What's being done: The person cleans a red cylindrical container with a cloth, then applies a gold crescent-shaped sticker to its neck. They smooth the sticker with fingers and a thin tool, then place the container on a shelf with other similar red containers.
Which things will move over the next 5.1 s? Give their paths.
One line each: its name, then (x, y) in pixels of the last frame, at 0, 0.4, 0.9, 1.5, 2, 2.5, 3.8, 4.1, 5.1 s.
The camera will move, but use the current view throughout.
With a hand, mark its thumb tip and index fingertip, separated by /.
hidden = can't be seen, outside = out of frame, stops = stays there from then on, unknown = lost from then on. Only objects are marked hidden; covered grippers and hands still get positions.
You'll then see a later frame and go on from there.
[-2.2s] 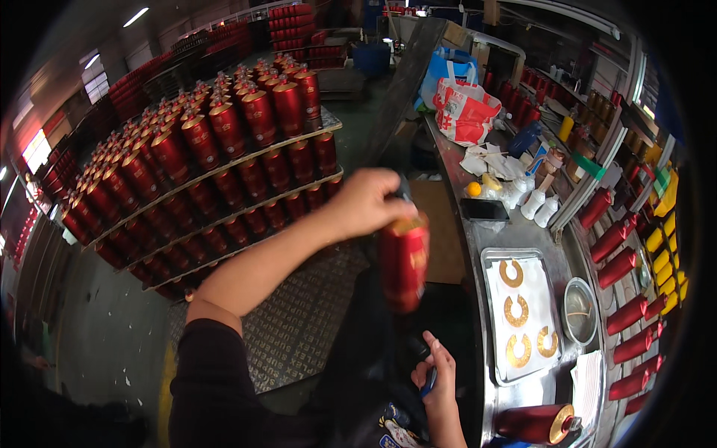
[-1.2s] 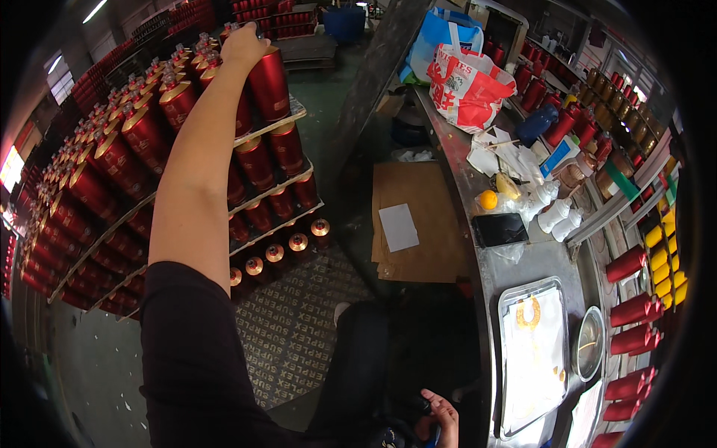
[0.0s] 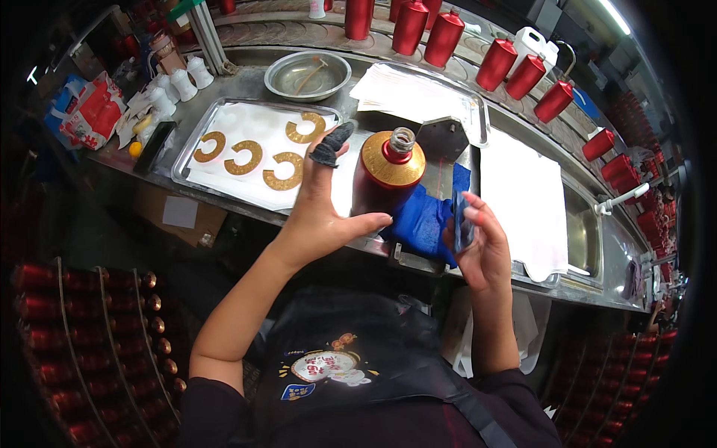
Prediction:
red bottle with gold shoulder: (385, 179) (390, 172) (395, 180) (398, 159) (370, 155) (444, 180) (437, 181) stops
dark blue scraper card: (462, 222) (446, 160) (392, 109) (431, 162) (474, 229) (497, 273) (561, 257) (536, 257) (597, 326)
white cover sheet: (523, 202) (523, 202) (523, 202) (523, 202) (523, 202) (519, 190) (524, 197) (524, 190) (585, 292)
left hand: (380, 222)/(345, 137) (403, 211)/(380, 143) (393, 224)/(378, 142) (415, 203)/(379, 139) (381, 195)/(352, 143) (468, 153)/(424, 135) (431, 160)/(390, 151) (395, 157)/(369, 153) (350, 152)/(338, 155)
right hand: (468, 202)/(461, 188) (436, 146)/(440, 132) (385, 126)/(371, 109) (437, 184)/(434, 167) (380, 208)/(370, 185) (488, 238)/(492, 234) (568, 229)/(566, 233) (541, 222)/(555, 219) (622, 298)/(627, 299)

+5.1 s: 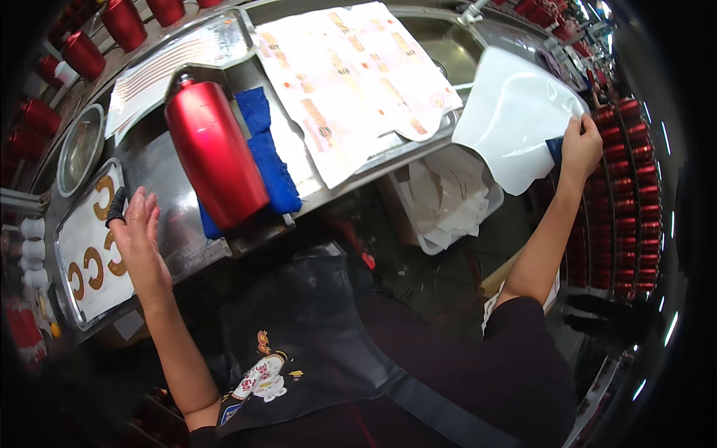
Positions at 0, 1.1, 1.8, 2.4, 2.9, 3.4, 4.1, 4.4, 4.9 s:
dark blue scraper card: (556, 151) (436, 121) (316, 82) (321, 63) (331, 70) (303, 65) (137, 210) (167, 206) (273, 211)
thin gold decal strip: (79, 150) (79, 150) (79, 150) (79, 150) (82, 137) (52, 159) (12, 204) (45, 256) (89, 261)
left hand: (134, 200)/(137, 203) (140, 213)/(130, 206) (116, 121)/(106, 128) (63, 157)/(61, 156) (88, 158)/(81, 150) (49, 146)/(36, 143) unknown
right hand: (570, 111)/(576, 108) (438, 61)/(435, 40) (277, 50)/(288, 35) (289, 28)/(294, 15) (302, 32)/(300, 16) (265, 27)/(259, 11) (76, 216)/(80, 205) (98, 209)/(105, 228) (194, 204)/(187, 239)

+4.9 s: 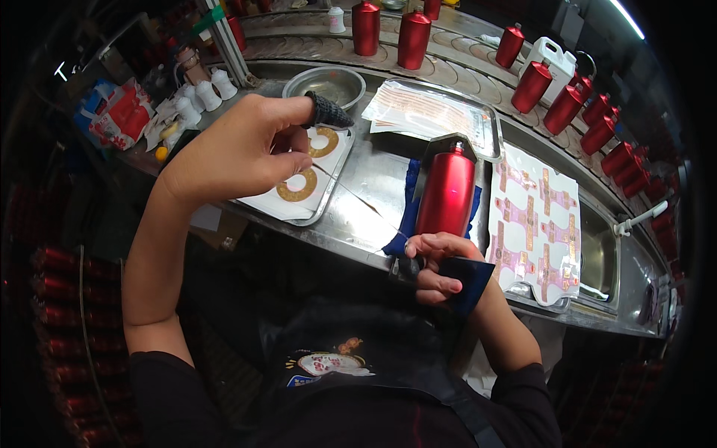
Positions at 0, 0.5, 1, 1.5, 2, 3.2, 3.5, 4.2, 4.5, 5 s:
red bottle with gold shoulder: (447, 196) (447, 196) (447, 196) (447, 196) (445, 207) (444, 207) (446, 207) stops
dark blue scraper card: (467, 282) (406, 280) (520, 328) (497, 322) (508, 327) (515, 329) (514, 331) (515, 328) (511, 330) (505, 333)
thin gold decal strip: (358, 199) (357, 197) (469, 264) (447, 262) (456, 270) (463, 272) (462, 272) (464, 272) (461, 273) (454, 276)
left hand: (303, 156)/(291, 144) (346, 203)/(338, 174) (438, 261)/(449, 233) (414, 242)/(408, 225) (426, 275)/(421, 205) (425, 253)/(410, 229) (419, 251)/(408, 218) (424, 253)/(408, 218) (421, 254)/(408, 217) (405, 291)/(412, 270)
right hand: (426, 238)/(413, 252) (369, 228)/(368, 186) (494, 281)/(495, 281) (483, 268)/(482, 275) (495, 279)/(494, 285) (506, 281)/(505, 290) (506, 282)/(506, 292) (508, 283)/(505, 291) (505, 284)/(502, 293) (499, 284)/(497, 293)

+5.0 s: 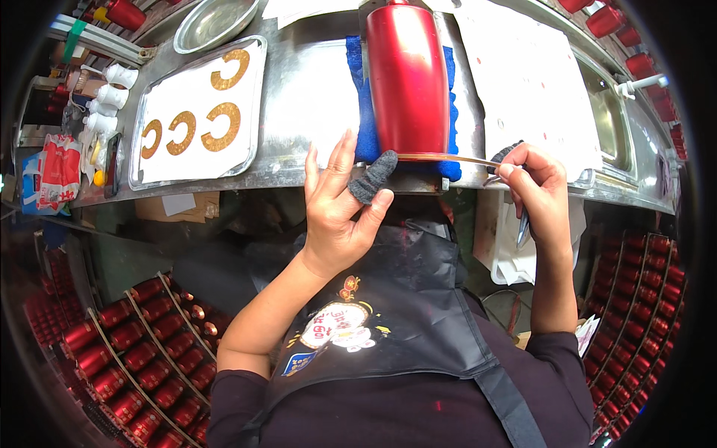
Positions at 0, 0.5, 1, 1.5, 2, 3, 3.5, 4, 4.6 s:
dark blue scraper card: (523, 226) (509, 222) (517, 229) (514, 225) (505, 219) (506, 222) (496, 220) (503, 227) (495, 225)
thin gold decal strip: (444, 158) (442, 159) (446, 160) (448, 160) (450, 161) (439, 163) (452, 162) (430, 167) (437, 164)
left hand: (388, 196)/(388, 168) (380, 193)/(375, 175) (380, 193)/(376, 178) (383, 192)/(391, 171) (405, 190)/(419, 168) (379, 188)/(385, 162) (409, 183)/(433, 162) (391, 191)/(385, 152) (394, 183)/(417, 163)
right hand: (504, 164)/(504, 175) (493, 165)/(492, 173) (500, 167)/(499, 178) (500, 164)/(499, 176) (487, 168)/(487, 172) (484, 167)/(485, 173) (473, 166)/(473, 170) (475, 176)/(476, 180) (468, 167)/(471, 172)

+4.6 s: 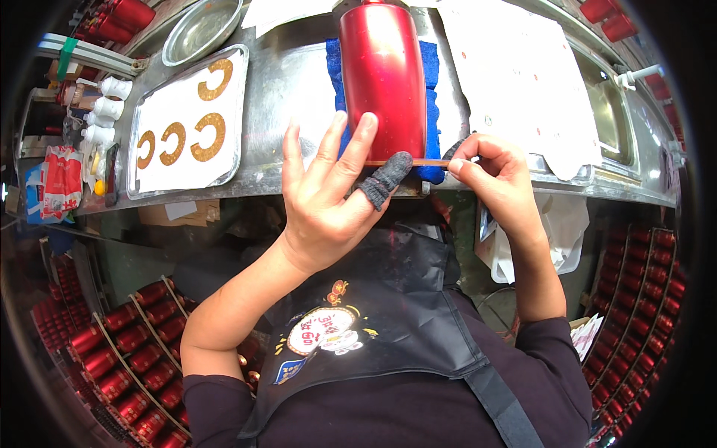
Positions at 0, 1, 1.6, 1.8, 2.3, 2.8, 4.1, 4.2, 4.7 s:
dark blue scraper card: (485, 224) (486, 227) (474, 225) (481, 229) (485, 225) (476, 222) (470, 221) (468, 225) (473, 226)
thin gold decal strip: (419, 162) (412, 164) (414, 163) (399, 167) (411, 164) hidden (410, 165) (396, 166) (402, 166)
left hand: (375, 185)/(395, 161) (372, 194)/(370, 165) (397, 168)/(399, 126) (376, 187)/(363, 140) (369, 193)/(372, 166) (399, 171)/(410, 141) (396, 174)/(401, 140) (390, 173)/(378, 118) (370, 195)/(368, 168)
right hand: (453, 165)/(456, 170) (452, 167)/(457, 171) (437, 168)/(444, 172) (439, 172)/(444, 175) (449, 165)/(455, 169) (439, 166)/(443, 168) (433, 164)/(436, 167) (428, 169)/(431, 171) (434, 167)/(439, 170)

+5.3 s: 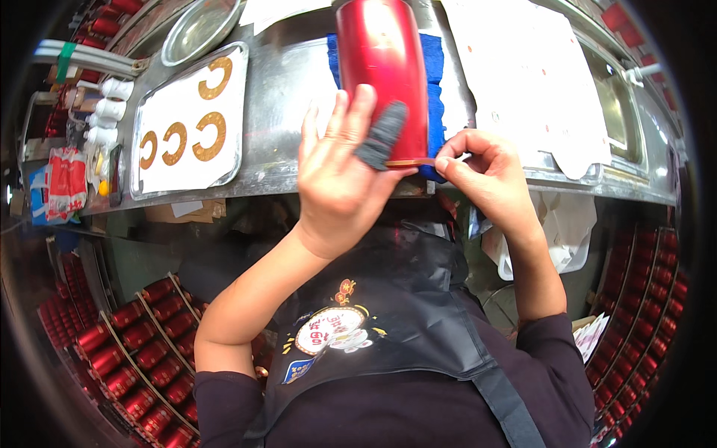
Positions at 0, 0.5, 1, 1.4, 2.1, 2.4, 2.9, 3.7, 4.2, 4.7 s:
dark blue scraper card: (475, 222) (411, 229) (418, 232) (430, 240) (411, 236) (414, 237) (403, 236) (413, 231) (407, 230) (437, 237)
thin gold decal strip: (408, 162) (405, 166) (394, 167) (404, 166) (409, 165) (382, 169) (400, 166) (384, 165) (363, 164) (390, 158)
left hand: (401, 168)/(391, 119) (372, 165)/(355, 117) (382, 162)/(367, 128) (383, 163)/(363, 120) (370, 163)/(351, 123) (366, 170)/(344, 124) (365, 207)/(357, 171) (357, 202)/(352, 172) (360, 196)/(369, 165) (375, 204)/(371, 196)
right hand: (438, 164)/(442, 166) (394, 168)/(433, 133) (410, 163)/(430, 138) (420, 176)/(430, 149) (391, 164)/(430, 122) (402, 164)/(429, 125) (386, 165)/(431, 120) (410, 156)/(422, 125) (413, 154)/(418, 119) (445, 170)/(439, 136)

